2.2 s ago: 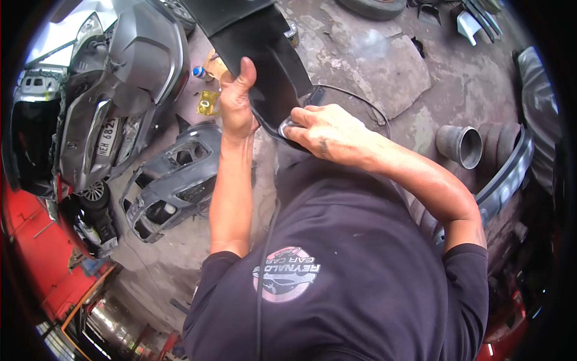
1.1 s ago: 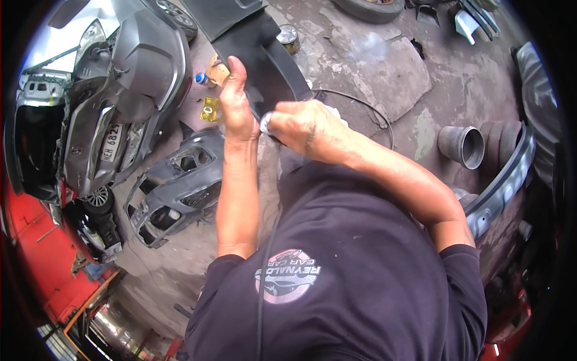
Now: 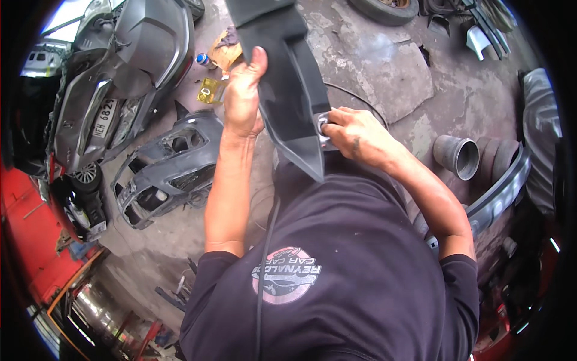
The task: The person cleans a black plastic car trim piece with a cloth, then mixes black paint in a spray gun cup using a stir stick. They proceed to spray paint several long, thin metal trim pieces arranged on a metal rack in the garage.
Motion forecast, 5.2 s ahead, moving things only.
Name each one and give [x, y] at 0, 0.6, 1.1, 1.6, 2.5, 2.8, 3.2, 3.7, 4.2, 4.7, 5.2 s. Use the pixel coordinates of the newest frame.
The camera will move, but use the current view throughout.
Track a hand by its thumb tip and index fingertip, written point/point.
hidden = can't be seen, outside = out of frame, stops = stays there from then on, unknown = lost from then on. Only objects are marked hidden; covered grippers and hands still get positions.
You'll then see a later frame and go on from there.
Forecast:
black plastic trim piece: [272, 41] [269, 31] [267, 24] [224, 17] [262, 30] [301, 43] [317, 89] [306, 87] [306, 114] [316, 92] [325, 103]
white wiping cloth: [323, 128] [306, 54] [297, 39] [316, 81] [347, 55] outside [333, 9] [345, 76] [288, 74] [327, 61] [368, 3]
left hand: [256, 47]/[271, 66] [250, 54]/[277, 56] [257, 46]/[283, 49] [207, 38]/[239, 25] [269, 60]/[279, 57] [289, 93]/[293, 90] [302, 131]/[306, 123] [293, 123]/[300, 118] [313, 125]/[317, 121] [304, 127]/[312, 119] [304, 146]/[311, 134]
right hand: [334, 138]/[329, 131] [315, 72]/[316, 69] [309, 53]/[309, 52] [317, 99]/[317, 90] [354, 40]/[354, 25] [322, 22]/[310, 13] [336, 33]/[333, 23] [352, 93]/[337, 79] [304, 100]/[300, 88] [337, 74]/[328, 65] [368, 11]/[366, 7]

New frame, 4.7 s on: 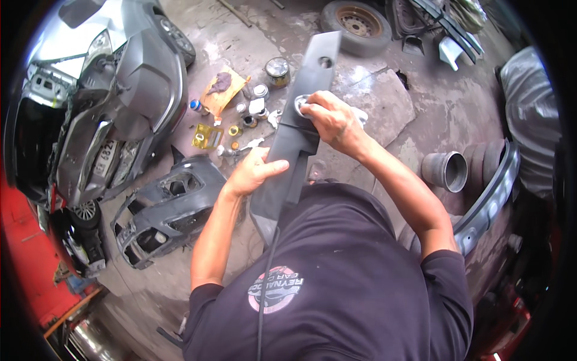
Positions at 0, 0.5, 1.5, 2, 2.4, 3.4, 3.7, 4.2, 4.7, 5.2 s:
black plastic trim piece: [296, 134] [304, 143] [286, 127] [268, 167] [226, 126] [237, 90] [249, 89] [256, 75] [247, 94] [245, 87]
white wiping cloth: [303, 105] [335, 45] [313, 79] [317, 121] [305, 115] [294, 164] [300, 108] [293, 150] [261, 94] [260, 107]
left hand: [288, 165]/[295, 158] [287, 181]/[294, 171] [264, 163]/[278, 156] [239, 180]/[261, 176] [179, 149]/[224, 121] [267, 138]/[277, 112] [282, 135]/[282, 110] [284, 137]/[281, 119] [257, 131]/[271, 107] [256, 129]/[271, 105]
right hand: [313, 116]/[304, 109] [336, 53]/[335, 50] [319, 84]/[315, 77] [334, 143]/[313, 126] [314, 146]/[306, 116] [284, 121]/[266, 116] [294, 68]/[284, 56] [277, 117]/[263, 111] [276, 98]/[257, 91] [272, 120]/[257, 114]

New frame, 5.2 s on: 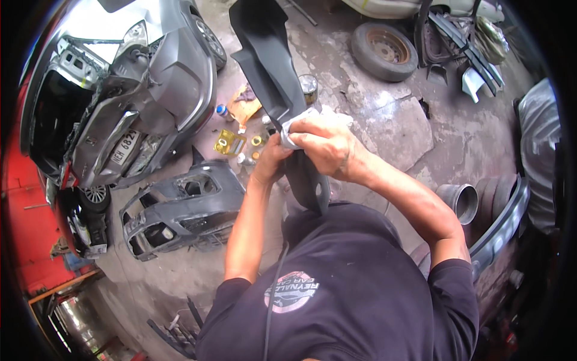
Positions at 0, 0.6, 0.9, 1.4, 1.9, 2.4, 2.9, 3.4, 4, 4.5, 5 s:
black plastic trim piece: [283, 104] [281, 110] [286, 105] [282, 106] [291, 116] [291, 120] [293, 122] [302, 113] [310, 130] [292, 134] [284, 133]
white wiping cloth: [298, 126] [310, 103] [327, 131] [290, 120] [301, 114] [295, 105] [313, 103] [291, 128] [322, 162] [325, 174] [317, 154]
left hand: [290, 146]/[305, 124] [284, 138]/[303, 122] [276, 119]/[300, 114] [267, 119]/[294, 116] [280, 117]/[295, 116] [274, 112]/[292, 110] [267, 118]/[293, 111] [283, 112]/[307, 115] [309, 115]/[321, 118] [278, 122]/[305, 125] [272, 135]/[300, 119]
right hand: [307, 141]/[295, 133] [315, 119]/[298, 104] [309, 152]/[296, 140] [294, 142]/[286, 132] [305, 122]/[301, 116] [298, 117]/[293, 112] [316, 122]/[309, 114] [299, 142]/[294, 136] [313, 204]/[309, 200] [331, 199]/[322, 189] [323, 186]/[308, 170]

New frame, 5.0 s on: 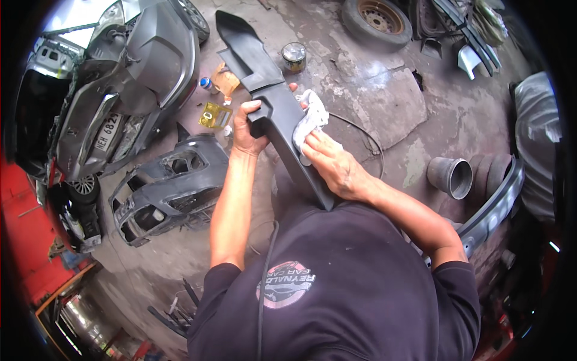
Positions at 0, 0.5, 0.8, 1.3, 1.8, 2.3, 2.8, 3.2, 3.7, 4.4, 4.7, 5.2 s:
black plastic trim piece: [273, 97] [289, 96] [297, 90] [283, 84] [268, 98] [271, 84] [252, 88] [231, 107] [267, 162] [261, 167] [272, 172] [279, 232]
black plastic trim piece: hidden hidden hidden hidden hidden hidden hidden hidden [265, 136] [265, 136] [281, 129] [304, 124]
white wiping cloth: [310, 119] [330, 96] [308, 69] [340, 118] [338, 129] [301, 94] [260, 50] [203, 54] [195, 108] [206, 125] hidden hidden
left hand: [259, 100]/[290, 82] [269, 98]/[285, 87] [279, 96]/[289, 79] [260, 89]/[269, 73] [247, 99]/[259, 86] [265, 93]/[272, 74] [249, 102]/[252, 81] [230, 115]/[233, 104] [270, 165]/[270, 162] [263, 169]/[266, 167] [275, 175]/[275, 173] [285, 230]/[279, 228]
right hand: [317, 155]/[301, 137] [329, 85]/[320, 79] [314, 72]/[305, 68] [332, 152]/[329, 146] [339, 172]/[337, 165] [313, 123]/[299, 103] [260, 60]/[248, 50] [215, 54]/[205, 49] [199, 105]/[193, 104] [312, 140]/[308, 138] [320, 142]/[319, 142] [315, 105]/[309, 99]

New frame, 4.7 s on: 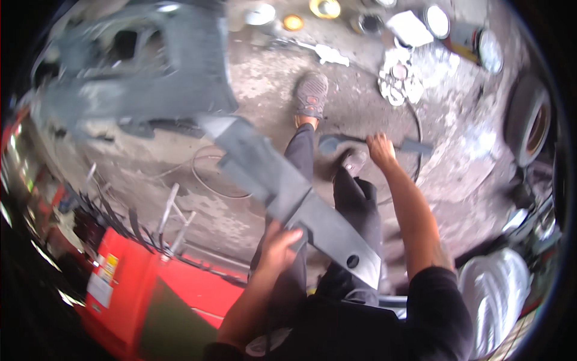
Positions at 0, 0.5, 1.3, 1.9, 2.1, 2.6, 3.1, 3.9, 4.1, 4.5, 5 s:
black plastic trim piece: [293, 203] [242, 295] [266, 316] [280, 322] [286, 319] [288, 301] stops
black plastic trim piece: [374, 143] [420, 243] [245, 289] [228, 310] [236, 320] [270, 309] [274, 296] stops
left hand: [299, 233]/[297, 206] [260, 292]/[252, 281] [269, 313]/[268, 309] [284, 319]/[284, 317] [291, 316]/[292, 315] [294, 300]/[293, 298] [290, 296]/[289, 294] [294, 296]/[291, 296] [301, 293]/[301, 289] [278, 300]/[281, 296] [241, 288]/[243, 282]
right hand: [373, 146]/[371, 141] [444, 170]/[448, 149] [251, 267]/[240, 260] [224, 296]/[222, 295] [232, 308]/[229, 306] [268, 299]/[266, 295] [273, 289]/[271, 281] [277, 294]/[276, 291] [277, 295]/[276, 291] [279, 295]/[278, 290] [284, 293]/[282, 286]

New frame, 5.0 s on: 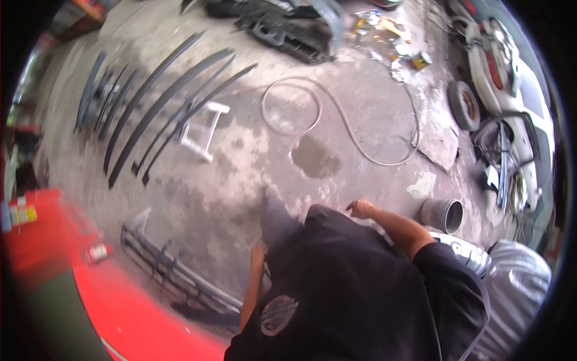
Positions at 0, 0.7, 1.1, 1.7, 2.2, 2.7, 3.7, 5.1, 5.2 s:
spray gun with metal cup: [374, 54] [374, 54] [374, 54] [351, 39] [365, 39] [386, 49] [343, 101] [242, 139] [245, 133]
long air hose: [329, 113] [329, 113] [329, 113] [329, 113] [403, 147] [320, 90] [308, 83] [333, 109] [333, 110]
left hand: [267, 240]/[269, 238] [345, 114]/[342, 112] [365, 51]/[362, 47] [359, 42]/[353, 34] [366, 40]/[364, 31] [401, 33]/[394, 20] [375, 97]/[347, 74] [247, 139]/[224, 111] [253, 134]/[232, 105]
right hand: [355, 214]/[349, 208] [383, 130]/[380, 125] [389, 70]/[384, 64] [363, 34]/[357, 34] [383, 52]/[384, 46] [400, 57]/[393, 48] [369, 110]/[350, 106] [282, 163]/[257, 144] [286, 161]/[261, 140]

